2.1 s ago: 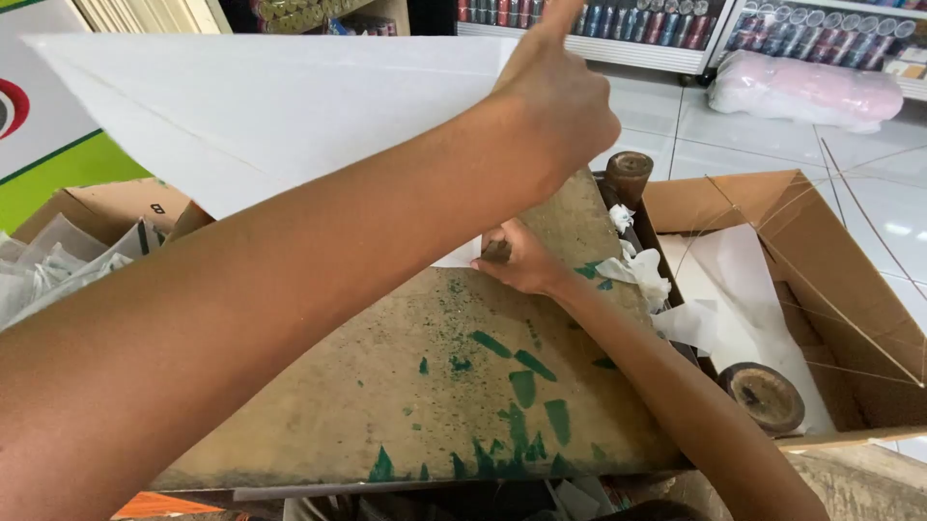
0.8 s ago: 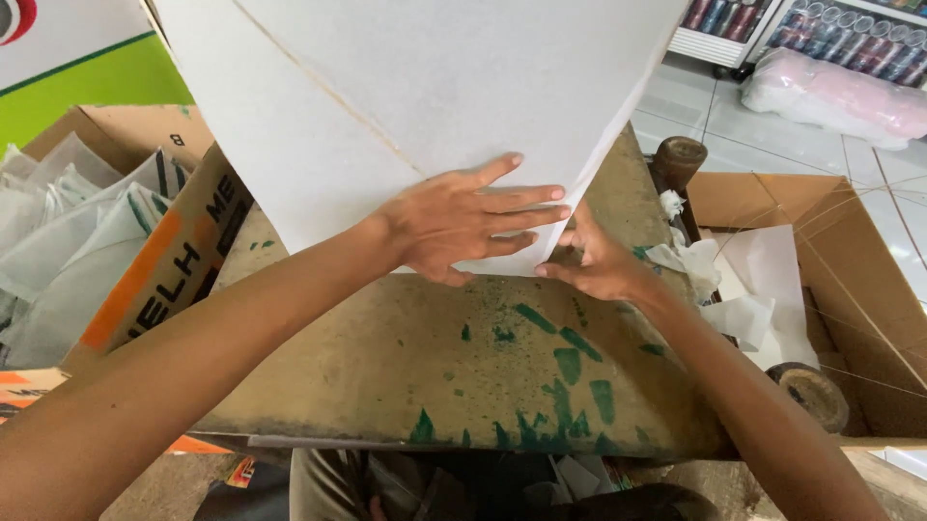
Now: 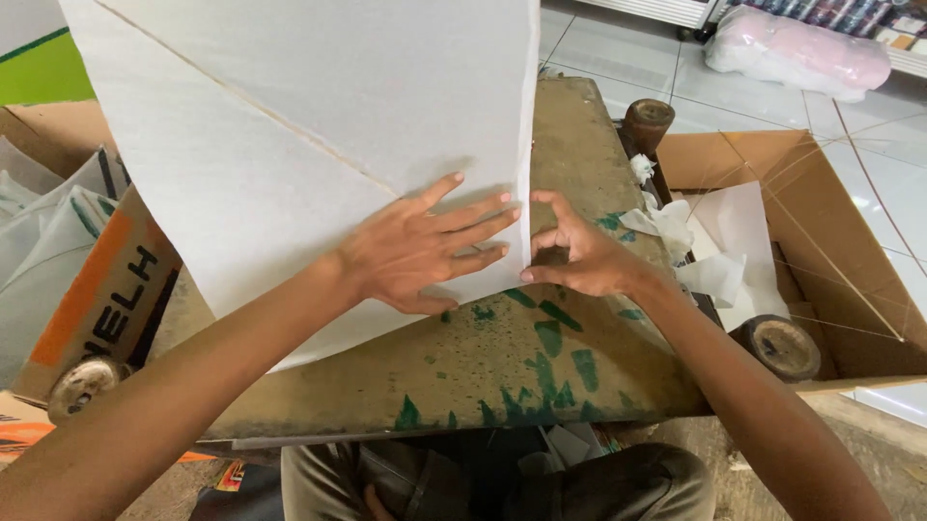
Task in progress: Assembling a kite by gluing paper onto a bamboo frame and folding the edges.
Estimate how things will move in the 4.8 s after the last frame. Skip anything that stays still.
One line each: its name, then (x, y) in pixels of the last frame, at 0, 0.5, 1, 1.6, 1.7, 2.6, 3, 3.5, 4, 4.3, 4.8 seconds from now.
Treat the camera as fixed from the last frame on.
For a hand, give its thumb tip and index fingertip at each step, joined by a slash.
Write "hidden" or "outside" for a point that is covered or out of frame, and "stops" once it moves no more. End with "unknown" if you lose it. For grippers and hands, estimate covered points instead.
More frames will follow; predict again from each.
white paper kite with bamboo frame: (319, 145) (311, 159) (332, 177) (369, 231) (374, 238) (376, 258) (389, 258) (380, 256) (373, 253) (375, 252) (365, 251)
left hand: (456, 314)/(509, 247) (491, 319)/(516, 274) (488, 328)/(514, 288) (499, 336)/(514, 296) (500, 340)/(514, 301) (512, 374)/(520, 333) (500, 386)/(517, 332) (476, 395)/(499, 337) (453, 402)/(478, 343) (412, 407)/(445, 358) (371, 412)/(410, 380)
right hand: (520, 276)/(520, 199) (520, 288)/(518, 204) (526, 296)/(524, 215) (531, 316)/(531, 229) (533, 319)/(536, 231) (550, 347)/(542, 288) (552, 353)/(550, 286) (533, 361)/(521, 310) (509, 364)/(494, 322) (502, 360)/(488, 325) (466, 373)/(436, 353)

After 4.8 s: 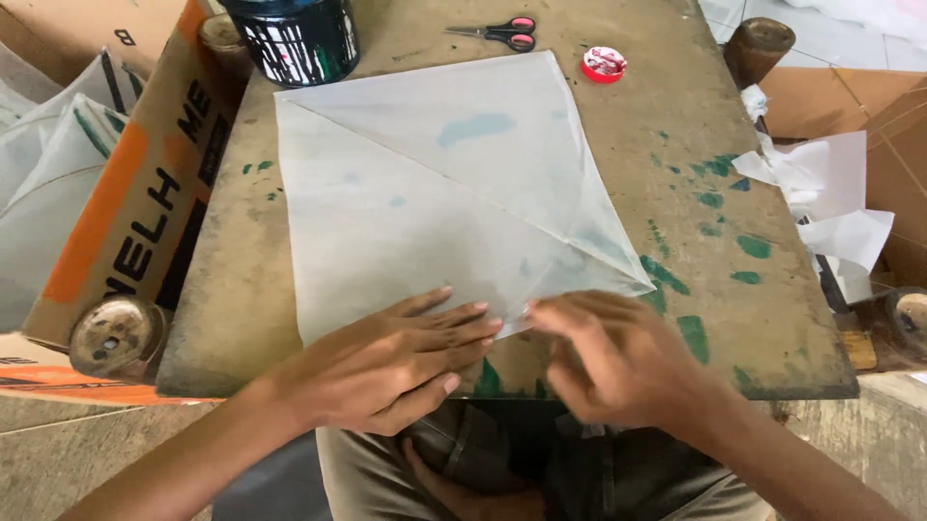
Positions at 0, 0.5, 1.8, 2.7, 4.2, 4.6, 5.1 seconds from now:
white paper kite with bamboo frame: (446, 188) (443, 196) (426, 217) (434, 195) (465, 224) stops
left hand: (456, 383)/(496, 346) (427, 402)/(467, 350) (250, 439)/(277, 427) (352, 409)/(333, 391) (560, 127)/(568, 120) (550, 89)/(571, 96) (557, 95)/(561, 96)
right hand: (559, 341)/(534, 317) (511, 360)/(479, 341) (463, 366)/(417, 347) (417, 345)/(382, 290) (594, 147)/(597, 120) (603, 136)/(608, 101) (597, 136)/(604, 98)

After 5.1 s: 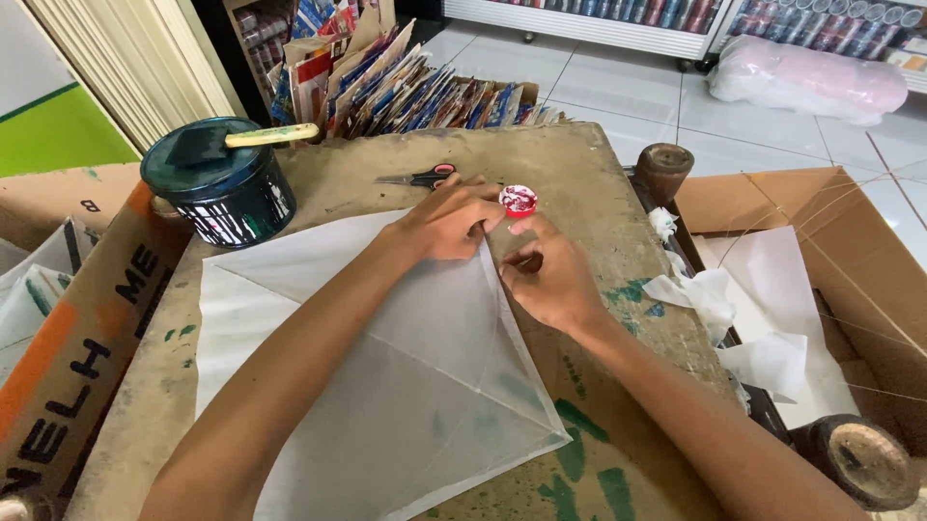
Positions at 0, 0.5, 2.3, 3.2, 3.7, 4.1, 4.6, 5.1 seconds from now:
white paper kite with bamboo frame: (388, 359) (387, 362) (309, 191) (475, 406) (470, 389) (460, 384) (462, 376) (457, 353)
small red glue cap: (517, 201) (517, 201) (517, 201) (517, 201) (517, 201) (517, 201) (517, 201) (532, 168)
left hand: (476, 228)/(477, 231) (477, 208)/(481, 217) outside (501, 191)/(492, 150) (518, 230)/(527, 207) (513, 240)/(513, 209) (505, 234)/(495, 200) (500, 218)/(493, 174)
right hand: (506, 271)/(510, 235) (504, 260)/(517, 229) (631, 37)/outside (511, 222)/(535, 178) (528, 238)/(556, 196) (543, 240)/(567, 199) (503, 211)/(548, 155) (516, 181)/(558, 125)

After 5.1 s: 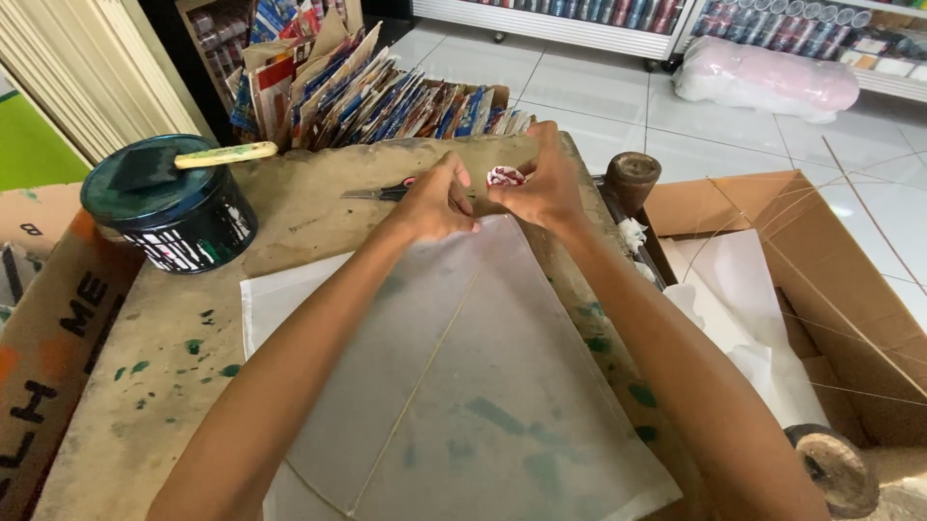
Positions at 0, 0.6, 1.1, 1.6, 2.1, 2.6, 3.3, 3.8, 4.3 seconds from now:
small red glue cap: (504, 179) (491, 195) (491, 195) (491, 195) (491, 195) (491, 195) (489, 195) (485, 179) (493, 207)
left hand: (473, 230)/(465, 184) (494, 222)/(475, 187) (492, 248)/(478, 198) (493, 252)/(479, 200) (486, 264)/(479, 205) (497, 258)/(485, 215) (509, 210)/(474, 162) (498, 193)/(466, 153) (506, 224)/(476, 186)
right hand: (488, 192)/(529, 134) (492, 185)/(529, 145) (504, 215)/(531, 171) (497, 220)/(525, 167) (500, 220)/(525, 170) (506, 222)/(526, 176) (531, 204)/(540, 175) (530, 222)/(525, 185) (532, 236)/(522, 189)

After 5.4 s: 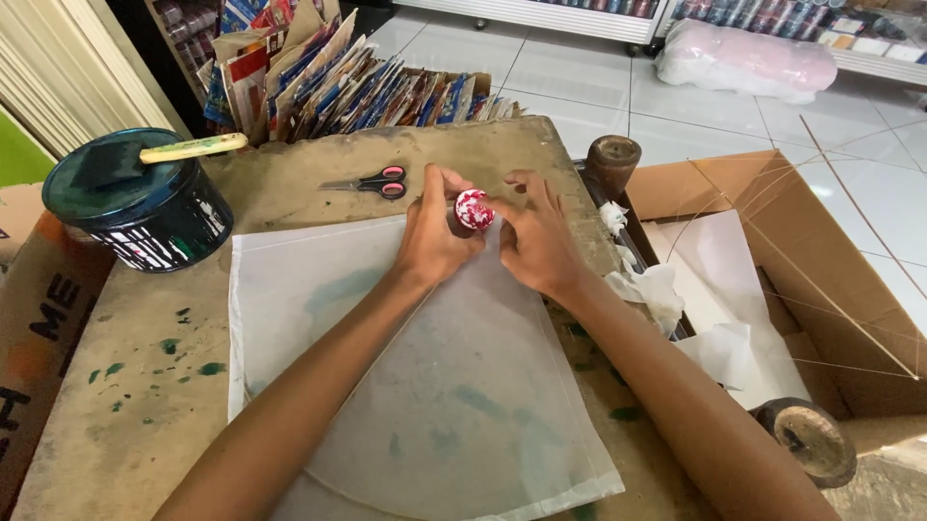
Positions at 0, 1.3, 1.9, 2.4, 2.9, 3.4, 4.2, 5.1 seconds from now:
left hand: (480, 236)/(460, 188) (473, 224)/(447, 186) (478, 231)/(477, 214) (481, 248)/(494, 217) (478, 245)/(494, 213) (478, 243)/(492, 213) (479, 244)/(491, 216) (480, 242)/(489, 221)
right hand: (508, 226)/(482, 206) (518, 224)/(491, 195) (505, 230)/(507, 198) (531, 225)/(507, 200) (531, 230)/(507, 206) (527, 218)/(503, 205) (533, 220)/(505, 205) (538, 238)/(514, 220)

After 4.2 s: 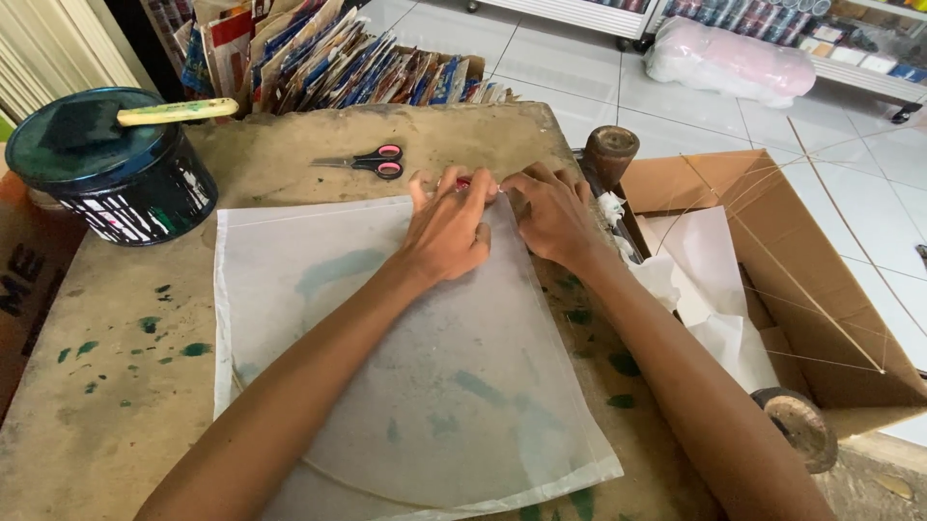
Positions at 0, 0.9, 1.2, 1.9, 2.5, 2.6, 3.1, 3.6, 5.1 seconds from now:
left hand: (477, 228)/(491, 199) (478, 226)/(488, 205) (479, 227)/(490, 202) (479, 225)/(491, 199) (478, 225)/(491, 204) (486, 231)/(495, 210) (504, 245)/(497, 221) (506, 239)/(496, 226) (504, 246)/(492, 228)
right hand: (531, 206)/(503, 190) (536, 225)/(513, 206) (537, 206)/(511, 193) (528, 207)/(497, 193) (528, 212)/(498, 196) (530, 214)/(500, 200) (536, 232)/(506, 209) (544, 244)/(512, 223) (565, 223)/(532, 190)

